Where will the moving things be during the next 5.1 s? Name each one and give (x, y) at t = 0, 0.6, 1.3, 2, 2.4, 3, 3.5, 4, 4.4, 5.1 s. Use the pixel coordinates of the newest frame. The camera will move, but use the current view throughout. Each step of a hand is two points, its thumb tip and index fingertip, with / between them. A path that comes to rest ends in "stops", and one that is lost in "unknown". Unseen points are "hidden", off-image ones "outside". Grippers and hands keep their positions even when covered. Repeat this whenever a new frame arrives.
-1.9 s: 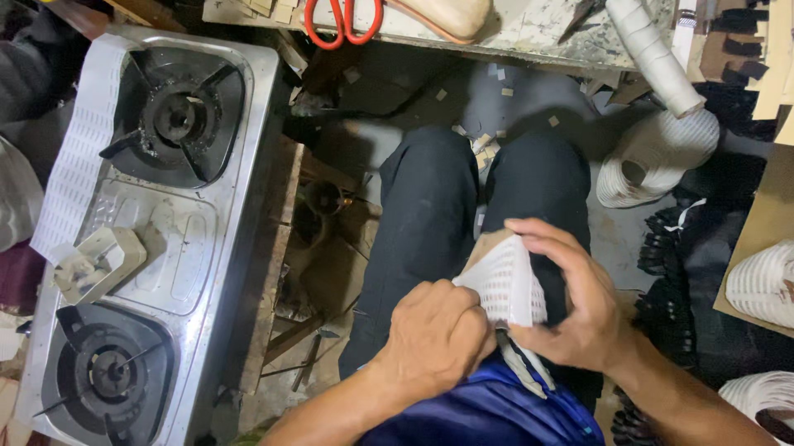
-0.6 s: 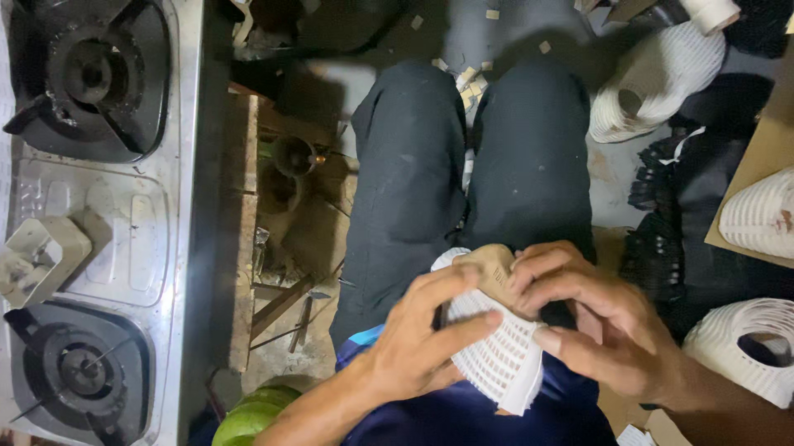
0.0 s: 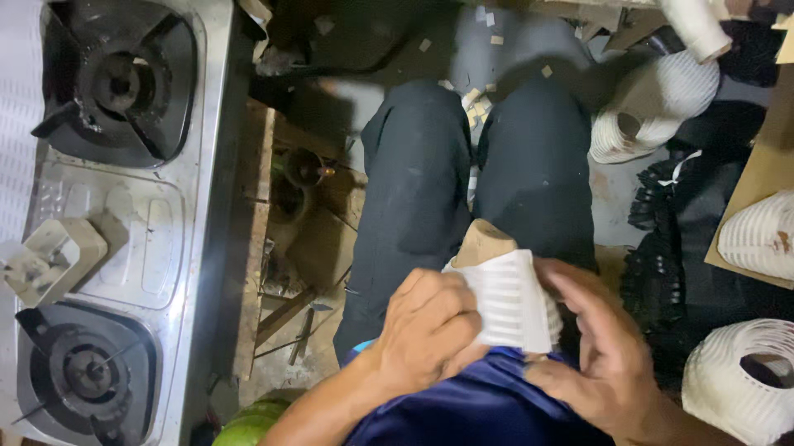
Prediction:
shoe last with white woven upper: (499, 295) (551, 218) (491, 134) (437, 238) (446, 243) (499, 223) (518, 238) (517, 229) stops
pincers with white-wrapped handles: (557, 309) (557, 309) (528, 314) (687, 314) (575, 301) (652, 251) (753, 229) (672, 197) (672, 211) hidden
left hand: (493, 359)/(478, 329) (496, 292)/(504, 201) (407, 171)/(410, 123) (390, 194)/(403, 157) (440, 172)/(450, 156) (509, 200)/(504, 150) (557, 219)/(551, 160) (561, 214)/(551, 151) (551, 204)/(540, 141) (554, 210)/(545, 142)
right hand: (530, 361)/(552, 270) (562, 300)/(582, 271) (513, 332)/(514, 279) (565, 305)/(533, 250) (519, 293)/(501, 260) (565, 247)/(546, 243) (611, 243)/(588, 184) (620, 251)/(612, 190) (605, 243)/(576, 182) (600, 238)/(577, 180)

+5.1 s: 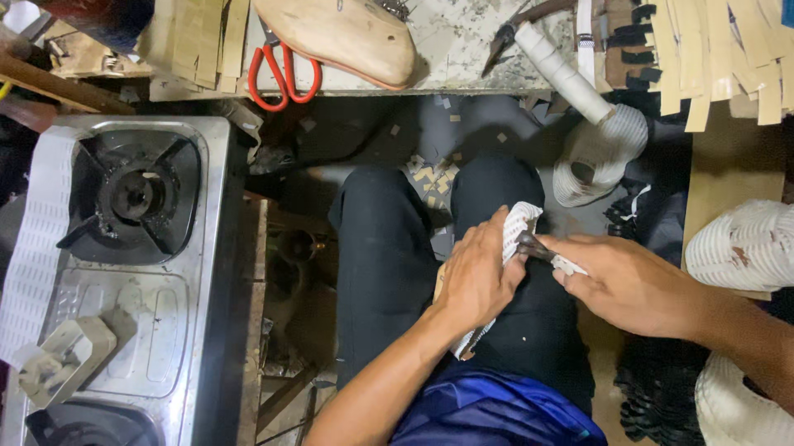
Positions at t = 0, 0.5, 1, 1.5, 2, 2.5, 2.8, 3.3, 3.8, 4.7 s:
shoe last with white woven upper: (490, 280) (490, 282) (496, 288) (489, 289) (492, 280) (505, 288) (501, 280) (495, 277) (502, 286) (496, 281)
pincers with white-wrapped handles: (551, 256) (539, 260) (570, 236) (523, 229) (559, 232) (564, 247) (566, 242) (547, 248) (570, 252) (551, 231)
left hand: (519, 261)/(499, 207) (507, 245)/(507, 206) (513, 251)/(509, 207) (507, 248)/(512, 221) (509, 242)/(503, 197) (530, 257)/(516, 203) (528, 253)/(515, 198) (516, 230)/(516, 194) (532, 253)/(517, 196) (534, 250)/(511, 192)
right hand: (556, 280)/(527, 236) (543, 275)/(537, 238) (548, 250)/(556, 210) (532, 237)/(529, 206) (542, 247)/(543, 233) (598, 266)/(566, 236) (600, 269)/(554, 223) (553, 271)/(547, 227) (577, 276)/(554, 239) (592, 265)/(560, 217)

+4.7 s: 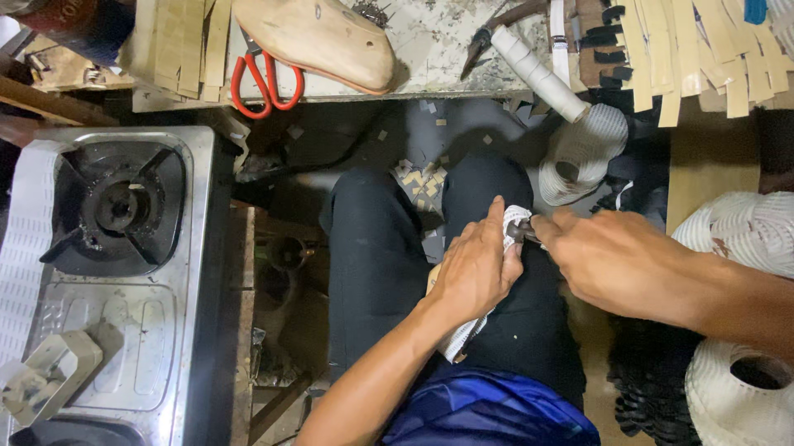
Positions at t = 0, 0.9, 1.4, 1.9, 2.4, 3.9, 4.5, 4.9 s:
shoe last with white woven upper: (481, 285) (482, 280) (482, 285) (477, 279) (477, 284) (462, 283) (487, 295) (486, 298)
pincers with white-wrapped handles: (531, 234) (486, 297) (526, 244) (507, 233) (524, 256) (550, 301) stops
left hand: (517, 253)/(493, 198) (509, 255)/(491, 195) (509, 252)/(493, 197) (502, 252)/(488, 196) (502, 236)/(500, 203) (466, 254)/(478, 216) (505, 286)/(518, 244) (501, 280)/(514, 246)
right hand: (571, 266)/(540, 221) (529, 314)/(482, 274) (570, 271)/(542, 231) (548, 266)/(525, 224) (526, 282)/(524, 242) (519, 306)/(520, 275) (498, 215)/(493, 202) (505, 234)/(510, 229)

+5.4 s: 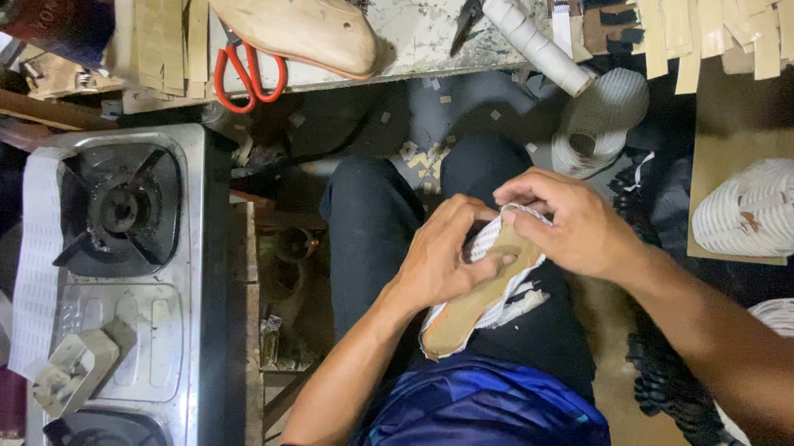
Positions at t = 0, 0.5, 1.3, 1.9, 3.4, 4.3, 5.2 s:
shoe last with white woven upper: (484, 282) (480, 280) (477, 281) (485, 279) (483, 287) (487, 296) (501, 301)
left hand: (504, 261)/(492, 217) (488, 216)/(470, 217) (464, 246)/(452, 219) (498, 262)/(487, 227) (487, 229)/(489, 235) (497, 243)/(494, 246) (508, 253)/(504, 256)
right hand: (510, 216)/(503, 198) (500, 214)/(497, 186) (502, 219)/(491, 211) (520, 212)/(505, 197) (502, 234)/(486, 222) (511, 249)/(496, 233) (516, 256)/(506, 253)

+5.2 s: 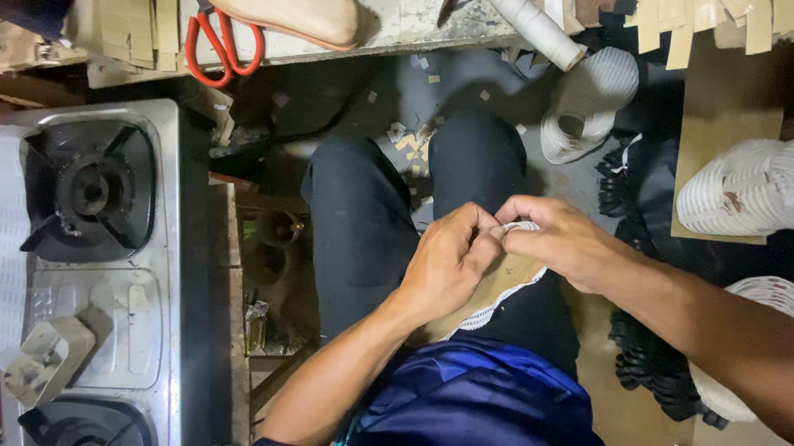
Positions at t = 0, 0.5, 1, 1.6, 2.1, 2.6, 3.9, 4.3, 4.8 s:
shoe last with white woven upper: (486, 282) (495, 286) (490, 280) (429, 237) (430, 242) (467, 254) (471, 262) (462, 259) (468, 262)
pincers with white-wrapped handles: hidden hidden hidden (469, 284) (562, 274) (531, 218) (539, 234) (515, 226) (536, 236)
left hand: (494, 234)/(490, 237) (502, 240)/(498, 245) (499, 285)/(503, 230) (424, 226)/(421, 182) (439, 217)/(426, 166) (488, 233)/(471, 175) (499, 229)/(492, 180) (487, 224)/(487, 171) (499, 224)/(489, 175)
right hand: (502, 238)/(492, 235) (511, 255)/(509, 246) (519, 241)/(514, 230) (484, 317)/(474, 277) (565, 297)/(520, 246) (553, 244)/(530, 196) (557, 260)/(532, 203) (559, 254)/(519, 192) (541, 259)/(530, 206)

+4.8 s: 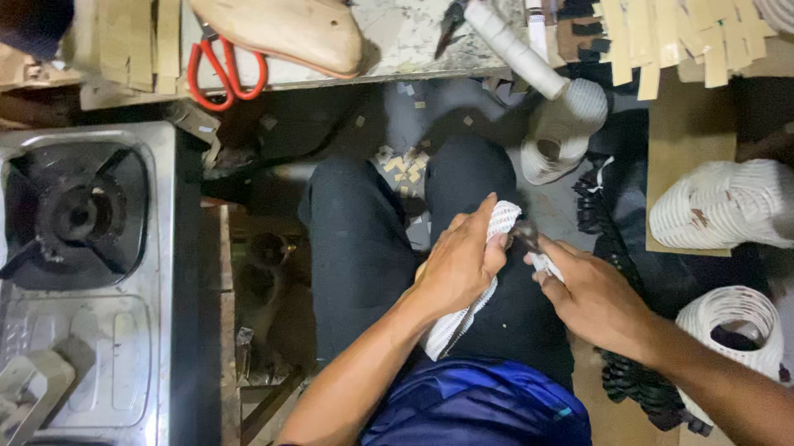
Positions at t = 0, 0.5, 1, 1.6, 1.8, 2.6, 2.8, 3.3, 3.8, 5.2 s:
shoe last with white woven upper: (471, 281) (463, 278) (465, 279) (463, 281) (461, 282) (465, 285) (466, 283) (452, 274) (479, 297) (380, 234)
pincers with white-wrapped handles: (537, 255) (518, 253) (512, 255) (510, 256) (520, 254) (520, 257) (507, 249) (498, 270) (549, 296) (438, 218)
left hand: (500, 245)/(487, 199) (491, 228)/(483, 190) (489, 215)/(487, 189) (492, 216)/(491, 193) (490, 226)/(489, 192) (482, 240)/(492, 208) (478, 235)/(497, 199) (451, 203)/(470, 198) (479, 266)/(495, 239) (354, 237)/(365, 189)
right hand: (540, 276)/(528, 227) (519, 275)/(519, 224) (516, 277)/(518, 227) (510, 279)/(515, 226) (514, 274)/(514, 233) (516, 283)/(515, 258) (506, 268)/(518, 263) (495, 287)/(507, 291) (565, 316)/(542, 316) (468, 247)/(424, 197)

